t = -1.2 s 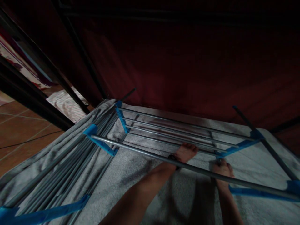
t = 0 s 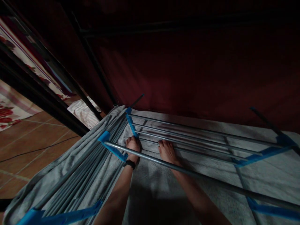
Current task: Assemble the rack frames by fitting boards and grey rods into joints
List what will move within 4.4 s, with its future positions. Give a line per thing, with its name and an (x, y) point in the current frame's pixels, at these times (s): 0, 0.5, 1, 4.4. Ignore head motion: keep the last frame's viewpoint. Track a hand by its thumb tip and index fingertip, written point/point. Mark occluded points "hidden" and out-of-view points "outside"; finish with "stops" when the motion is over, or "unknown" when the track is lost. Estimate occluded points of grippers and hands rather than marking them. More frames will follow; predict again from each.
left hand: (137, 140)/(136, 139) (137, 139)/(136, 139) (138, 139)/(138, 140) (136, 129)/(136, 122)
right hand: (161, 147)/(158, 143) (160, 144)/(158, 143) (162, 145)/(159, 144) (225, 171)/(222, 159)

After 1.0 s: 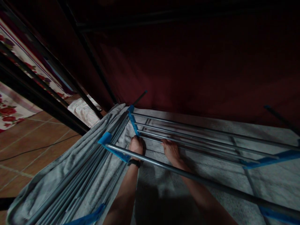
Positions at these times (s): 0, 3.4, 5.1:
left hand: (139, 138)/(139, 139) (136, 128)/(137, 121) (130, 115)/(136, 115)
right hand: (163, 144)/(161, 143) (230, 171)/(226, 159) (152, 129)/(148, 123)

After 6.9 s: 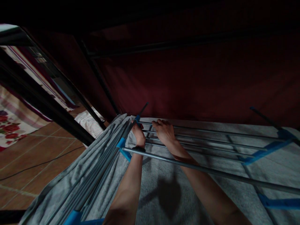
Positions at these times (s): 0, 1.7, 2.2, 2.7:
grey rod rack frame with blue connectors: (191, 149) (184, 146) (187, 144) (190, 142)
right hand: (156, 126)/(153, 124) (247, 171)/(249, 159) unknown

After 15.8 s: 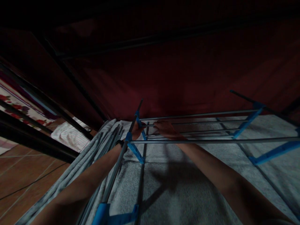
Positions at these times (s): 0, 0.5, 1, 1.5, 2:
right hand: (154, 128)/(154, 128) (154, 127)/(155, 128) (158, 156)/(149, 157) (149, 122)/(149, 120) (147, 119)/(148, 118)

